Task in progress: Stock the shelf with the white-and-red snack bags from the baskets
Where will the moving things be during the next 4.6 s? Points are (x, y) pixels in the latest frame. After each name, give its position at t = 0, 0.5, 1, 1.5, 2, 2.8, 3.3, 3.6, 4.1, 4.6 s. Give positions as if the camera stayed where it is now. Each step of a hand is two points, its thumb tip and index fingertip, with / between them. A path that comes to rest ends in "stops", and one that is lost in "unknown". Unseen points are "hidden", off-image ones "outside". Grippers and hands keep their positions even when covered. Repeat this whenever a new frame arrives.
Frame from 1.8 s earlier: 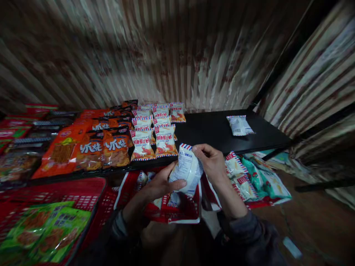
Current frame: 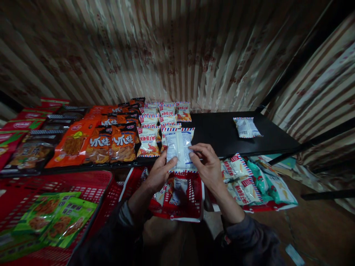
white-and-red snack bag: (179, 149) (183, 144) (187, 146) (187, 144) (189, 147) (198, 143) (201, 142) (205, 126) (189, 114) (185, 115)
left hand: (180, 158)/(180, 148) (178, 159)/(174, 139) (180, 159)/(171, 141) (180, 156)/(176, 151) (184, 160)/(180, 154) (190, 147)/(186, 145) (199, 129)/(197, 130) (199, 128)/(191, 118) (195, 125)/(190, 117) (193, 124)/(188, 118)
right hand: (192, 154)/(188, 150) (195, 152)/(185, 146) (190, 156)/(189, 144) (191, 153)/(190, 144) (194, 153)/(193, 147) (203, 152)/(201, 144) (207, 154)/(206, 144) (207, 138)/(207, 131) (193, 121)/(192, 117) (189, 121)/(187, 118)

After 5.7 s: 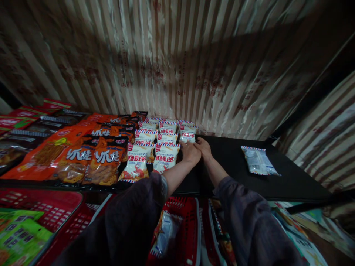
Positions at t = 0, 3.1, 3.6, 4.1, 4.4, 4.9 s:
white-and-red snack bag: hidden (141, 223) (152, 230) (184, 236) (192, 204) (191, 198)
left hand: (196, 149)/(194, 142) (140, 217)/(136, 216) (152, 234)/(160, 228) (161, 206)/(160, 197) (173, 185)/(173, 183) (177, 180)/(172, 185)
right hand: (193, 143)/(195, 138) (136, 219)/(141, 207) unknown

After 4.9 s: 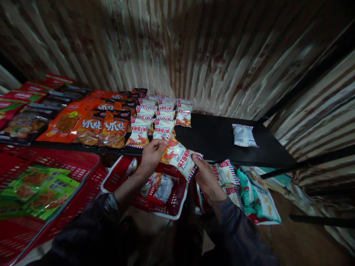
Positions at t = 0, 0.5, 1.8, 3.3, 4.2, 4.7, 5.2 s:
white-and-red snack bag: (180, 157) (186, 162) (192, 178) (163, 152) (161, 151) (165, 159) (174, 152)
left hand: (170, 143)/(166, 148) (176, 164)/(173, 171) (179, 182)/(182, 174) (157, 138)/(157, 136) (152, 131)/(150, 131) (160, 138)/(158, 139) (158, 134)/(155, 137)
right hand: (192, 155)/(189, 154) (199, 149)/(196, 153) (190, 154)/(190, 161) (173, 163)/(173, 155) (170, 164)/(169, 158) (180, 168)/(177, 161) (193, 152)/(197, 156)

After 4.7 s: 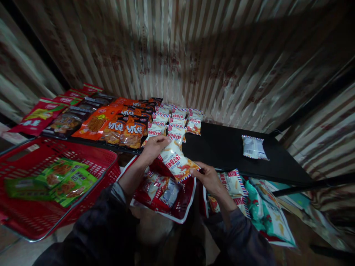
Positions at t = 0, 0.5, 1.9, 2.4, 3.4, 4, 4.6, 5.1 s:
white-and-red snack bag: (176, 161) (184, 156) (188, 153) (186, 152) (178, 149) (183, 151) (187, 150) (191, 147)
left hand: (174, 142)/(171, 143) (172, 138)/(169, 140) (170, 139)/(172, 135) (175, 137)/(174, 137) (169, 137)/(166, 136) (171, 138)/(169, 138) (182, 143)/(179, 142) (190, 143)/(187, 143)
right hand: (189, 171)/(187, 165) (202, 157)/(205, 161) (192, 176)/(182, 171) (186, 173)/(180, 170) (196, 160)/(195, 161) (200, 160)/(202, 160) (203, 160)/(203, 159) (190, 165)/(195, 152)

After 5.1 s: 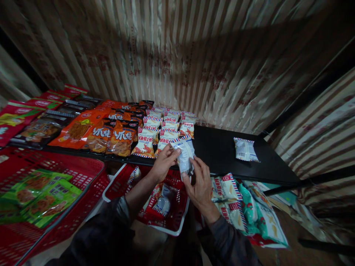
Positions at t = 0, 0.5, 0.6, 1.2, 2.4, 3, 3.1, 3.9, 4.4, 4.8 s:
white-and-red snack bag: (185, 154) (195, 156) (200, 154) (200, 153) (192, 165) (193, 168) (193, 166) (196, 147) (195, 143) (196, 137)
left hand: (183, 150)/(180, 150) (183, 150)/(186, 146) (187, 155)/(188, 150) (192, 162)/(190, 155) (192, 163)/(189, 164) (193, 163)/(192, 165) (193, 161)/(191, 164) (188, 157)/(186, 147) (183, 152)/(185, 146) (186, 152)/(187, 141)
right hand: (184, 173)/(189, 159) (192, 169)/(203, 155) (199, 168)/(210, 155) (207, 161)/(203, 159) (198, 163)/(196, 159) (199, 165)/(197, 161) (199, 163)/(197, 160) (201, 142)/(200, 144) (197, 150)/(203, 145) (197, 145)/(203, 140)

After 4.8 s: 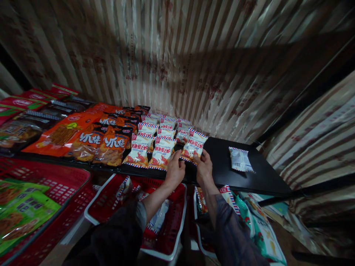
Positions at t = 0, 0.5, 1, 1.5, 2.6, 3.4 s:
white-and-red snack bag: (194, 146) (193, 141) (188, 139) (186, 138) (185, 139) (185, 141)
left hand: (183, 162)/(183, 150) (184, 164)/(184, 148) (184, 165)/(186, 151) (184, 165)/(185, 152) (184, 164)/(184, 151) (184, 170)/(189, 164)
right hand: (194, 154)/(200, 149) (194, 148)/(198, 142) (191, 146)/(195, 140) (189, 147)/(191, 140) (186, 142)/(191, 136) (189, 151)/(190, 144)

